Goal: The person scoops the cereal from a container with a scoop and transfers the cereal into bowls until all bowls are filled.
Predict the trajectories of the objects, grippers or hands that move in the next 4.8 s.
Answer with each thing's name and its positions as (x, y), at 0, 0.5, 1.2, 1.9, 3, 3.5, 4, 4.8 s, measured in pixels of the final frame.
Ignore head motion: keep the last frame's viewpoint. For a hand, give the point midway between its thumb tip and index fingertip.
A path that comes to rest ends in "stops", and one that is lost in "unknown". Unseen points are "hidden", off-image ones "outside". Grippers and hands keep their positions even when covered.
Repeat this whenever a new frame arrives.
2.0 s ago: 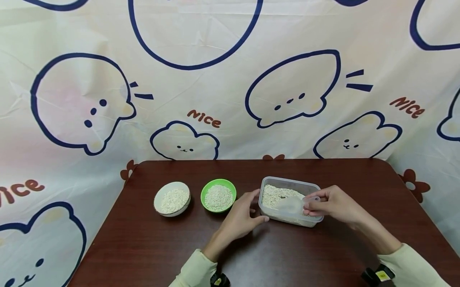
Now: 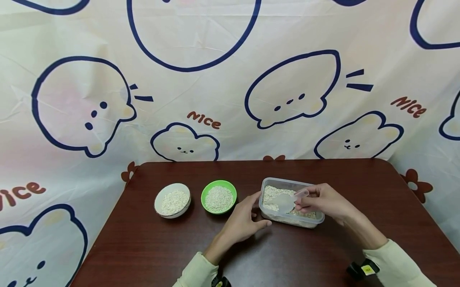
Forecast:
translucent plastic scoop: (287, 203) (287, 202) (288, 203) (285, 203) (292, 197) (286, 191) (257, 186) (215, 187)
left hand: (262, 205) (262, 205) (263, 205) (263, 206) (259, 203) (244, 197) (211, 197) (155, 200)
right hand: (291, 199) (290, 197) (291, 200) (288, 201) (299, 196) (298, 189) (268, 183) (225, 184)

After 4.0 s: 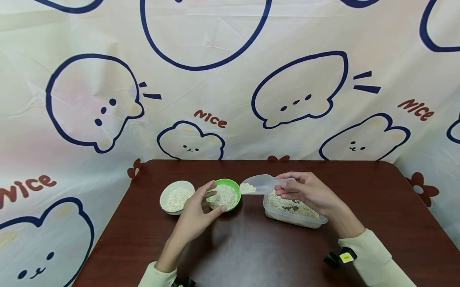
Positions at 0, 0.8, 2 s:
translucent plastic scoop: (262, 185) (220, 185) (190, 184)
left hand: (216, 195) (161, 196) (164, 202)
right hand: (273, 182) (230, 182) (190, 179)

